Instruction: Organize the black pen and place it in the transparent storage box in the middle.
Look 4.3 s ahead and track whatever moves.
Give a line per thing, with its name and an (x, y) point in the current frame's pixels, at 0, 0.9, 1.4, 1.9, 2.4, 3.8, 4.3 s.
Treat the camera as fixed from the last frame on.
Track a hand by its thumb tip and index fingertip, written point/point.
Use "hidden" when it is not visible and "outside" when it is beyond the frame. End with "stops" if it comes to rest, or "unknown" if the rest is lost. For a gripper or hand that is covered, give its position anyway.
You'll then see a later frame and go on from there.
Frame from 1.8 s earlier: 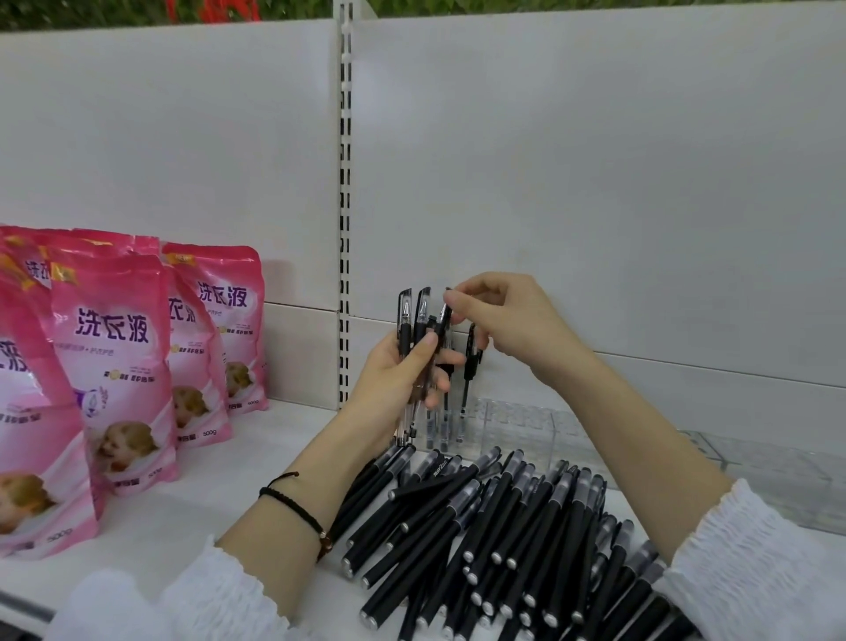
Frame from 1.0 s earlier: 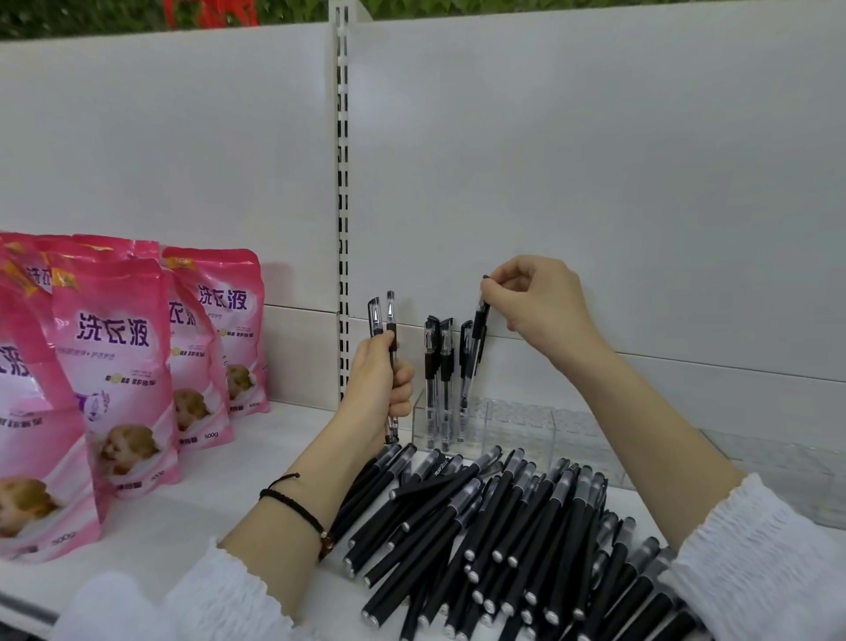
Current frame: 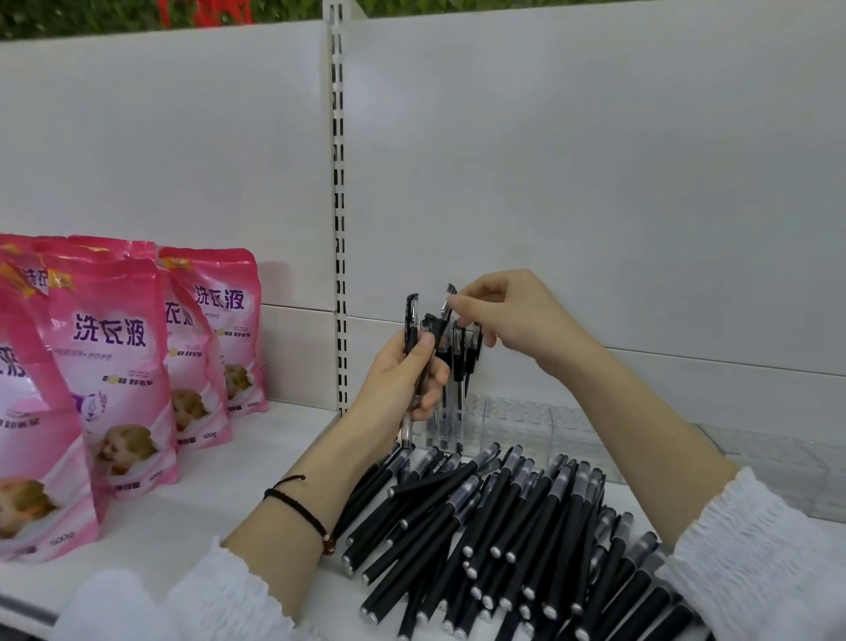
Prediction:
black gel pen: (435, 341) (488, 333) (480, 363) (479, 371) hidden hidden hidden
black gel pen: (410, 354) (405, 357) (409, 363) (445, 359) (490, 336) hidden hidden
left hand: (431, 333)/(440, 343) (401, 333)/(418, 360) (410, 344)/(425, 355) (448, 341)/(461, 368) (457, 408)/(430, 410) outside outside
right hand: (448, 292)/(455, 308) (486, 283)/(496, 286) (477, 320)/(492, 329) (457, 307)/(466, 310) (506, 281)/(511, 282) outside outside

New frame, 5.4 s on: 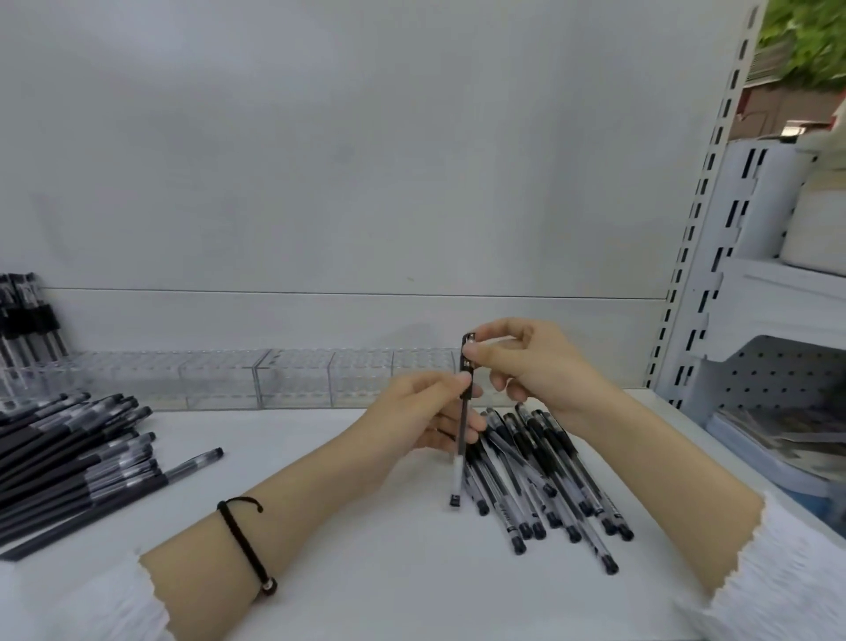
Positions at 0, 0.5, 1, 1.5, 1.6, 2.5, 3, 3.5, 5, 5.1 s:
bunch of black gel pens: (463, 420) (417, 407) (410, 412) (414, 411) (422, 408) (401, 389) (401, 400) (445, 401) (417, 400) (424, 401)
black gel pen: hidden hidden (495, 466) (480, 415) (467, 400) hidden hidden hidden hidden hidden
left hand: (464, 374)/(480, 396) (424, 368)/(443, 378) (416, 376)/(435, 385) (424, 371)/(443, 384) (430, 368)/(452, 382) (401, 345)/(415, 368) (408, 356)/(416, 378) (443, 359)/(463, 374) (431, 369)/(451, 376) (432, 365)/(454, 377)
right hand: (461, 348)/(469, 343) (464, 427)/(485, 422) (461, 439)/(477, 431) (465, 382)/(488, 384) (462, 368)/(481, 373) (433, 449)/(451, 421) (452, 409)/(459, 393) (453, 363)/(453, 366) (440, 388)/(448, 395) (437, 390)/(447, 399)

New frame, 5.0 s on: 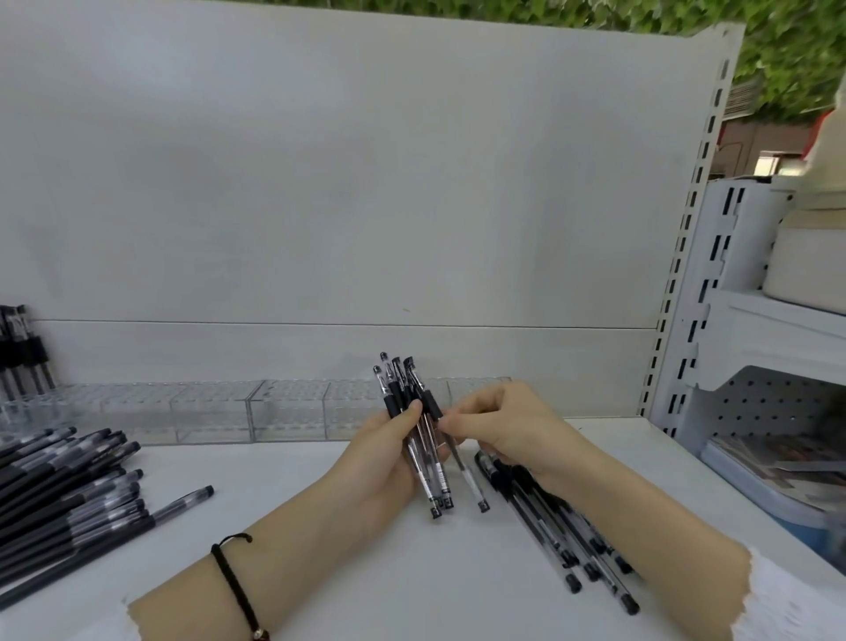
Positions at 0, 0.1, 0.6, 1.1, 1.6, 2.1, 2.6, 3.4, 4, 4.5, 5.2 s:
bunch of black gel pens: (414, 434) (420, 434) (413, 440) (416, 448) (407, 447) (412, 447) (431, 456) (434, 459) (420, 456) (405, 446) (406, 450)
left hand: (427, 401)/(447, 408) (429, 398)/(451, 410) (434, 401)/(439, 416) (450, 393)/(448, 421) (440, 390)/(435, 418) (417, 390)/(440, 414) (451, 412)/(472, 429) (471, 413)/(464, 426) (454, 410)/(446, 427) (419, 366)/(433, 406) (437, 389)/(432, 408)
right hand: (436, 422)/(445, 430) (434, 424)/(444, 433) (480, 435)/(513, 435) (465, 473)/(500, 459) (459, 478)/(481, 469) (457, 481)/(478, 474) (447, 389)/(458, 402) (465, 381)/(490, 400) (470, 461)/(493, 454) (468, 488)/(485, 469) (471, 463)/(485, 453)

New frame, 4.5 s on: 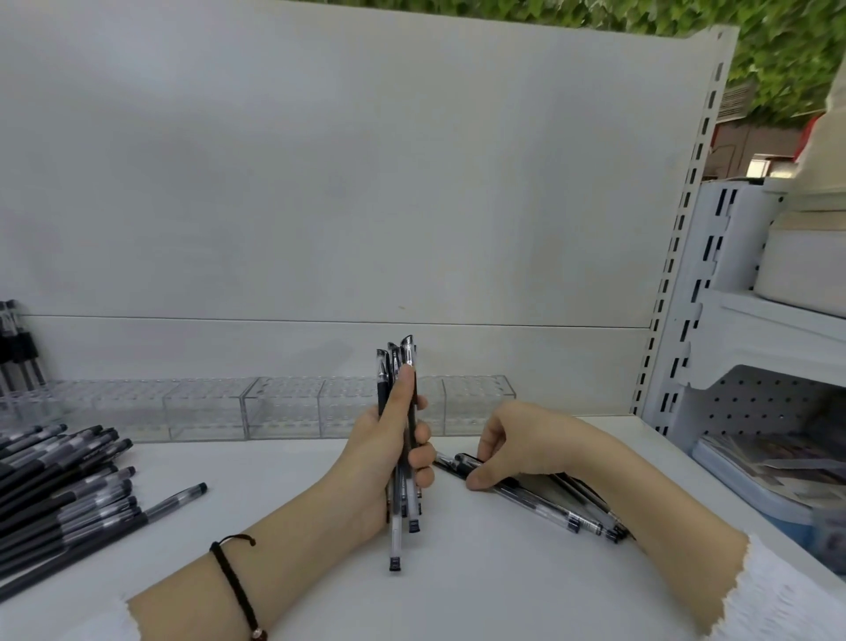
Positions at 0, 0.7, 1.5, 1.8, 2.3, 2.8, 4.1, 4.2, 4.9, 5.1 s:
bunch of black gel pens: (400, 443) (401, 447) (424, 449) (426, 453) (428, 382) (425, 413) outside outside outside outside
black gel pen: hidden hidden hidden hidden hidden hidden outside outside (36, 308) (24, 320)
left hand: (415, 363)/(429, 403) (432, 386)/(427, 406) (456, 398)/(461, 426) (487, 448)/(462, 430) (480, 391)/(450, 371) (461, 406)/(451, 398) outside outside outside outside
right hand: (463, 485)/(480, 467) (465, 460)/(480, 451) (442, 386)/(461, 400) (439, 377)/(476, 401) (460, 337)/(468, 323) (458, 348)/(474, 360) (0, 300)/(39, 314) outside (32, 292)/(44, 302) (19, 310)/(27, 321)

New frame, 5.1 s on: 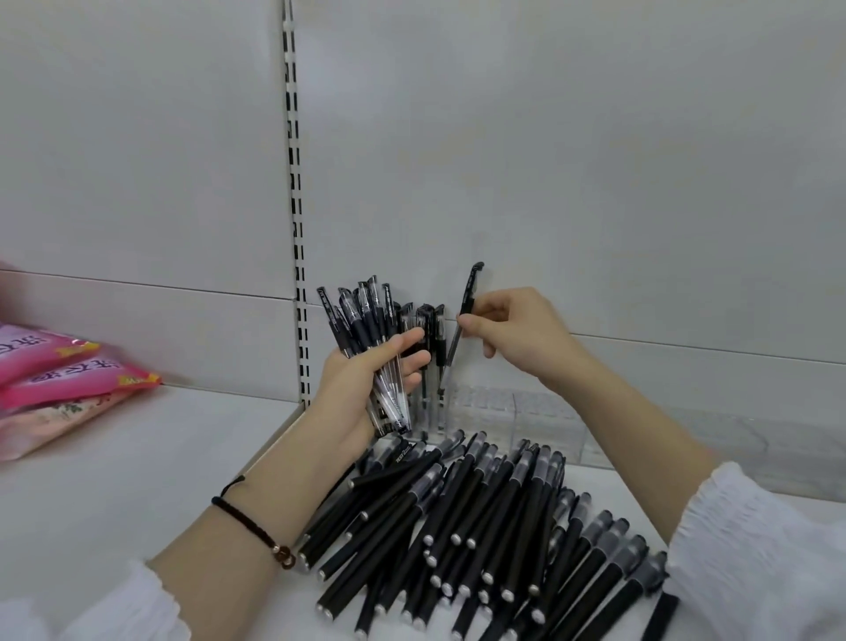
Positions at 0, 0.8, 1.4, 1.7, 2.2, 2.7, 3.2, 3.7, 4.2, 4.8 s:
bunch of black gel pens: (373, 354) (394, 358) (376, 359) (379, 361) (381, 358) (394, 366) (389, 367) (396, 363) (402, 369) (402, 372)
black gel pen: hidden (428, 342) (477, 316) (472, 328) (458, 355) (458, 363) (458, 363) (458, 363) hidden hidden
black gel pen: hidden hidden hidden hidden (411, 332) (435, 340) (490, 316) (478, 330) (458, 361) (458, 363)
left hand: (406, 339)/(412, 337) (428, 345)/(432, 341) (404, 347)/(408, 344) (411, 350)/(412, 345) (419, 344)/(416, 346) (427, 347)/(431, 350) (411, 341)/(424, 337) (417, 340)/(432, 358) (425, 341)/(430, 339) (434, 342)/(444, 345)
right hand: (458, 316)/(461, 327) (435, 297)/(438, 319) (480, 276)/(482, 280) (471, 293)/(476, 298) (455, 327)/(470, 311) (453, 297)/(452, 309) (509, 261)/(505, 261) (492, 276)/(491, 275) (453, 323)/(464, 325) (452, 294)/(451, 300)

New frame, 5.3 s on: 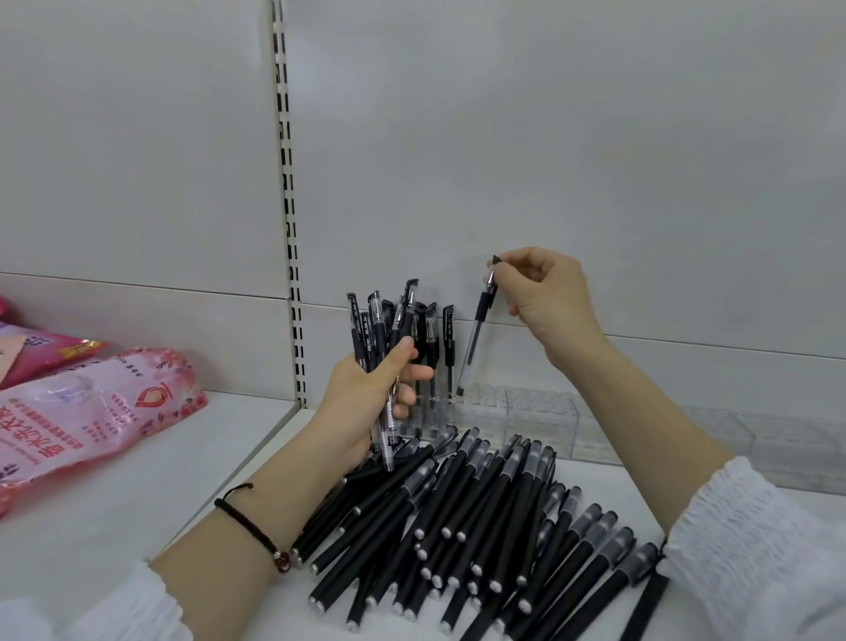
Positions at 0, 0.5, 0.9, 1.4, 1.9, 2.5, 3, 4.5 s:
bunch of black gel pens: (379, 373) (380, 372) (386, 381) (389, 385) (377, 373) (389, 374) (401, 379) (383, 369)
black gel pen: (477, 325) (458, 343) (455, 358) hidden hidden hidden hidden hidden
black gel pen: hidden hidden (418, 343) (450, 323) (475, 321) (470, 359) (468, 364) hidden
black gel pen: hidden hidden hidden hidden hidden hidden (424, 356) (470, 353)
left hand: (412, 338)/(415, 354) (423, 345)/(423, 361) (425, 349)/(429, 361) (414, 337)/(433, 358) (390, 318)/(411, 338) (412, 332)/(423, 346) (426, 338)/(444, 349) (401, 335)/(397, 374)
right hand: (494, 265)/(493, 265) (462, 296)/(462, 297) (446, 299)/(461, 307) (465, 276)/(468, 286) (475, 281)/(480, 283) (458, 327)/(480, 335) (430, 299)/(438, 310) (463, 304)/(470, 293)

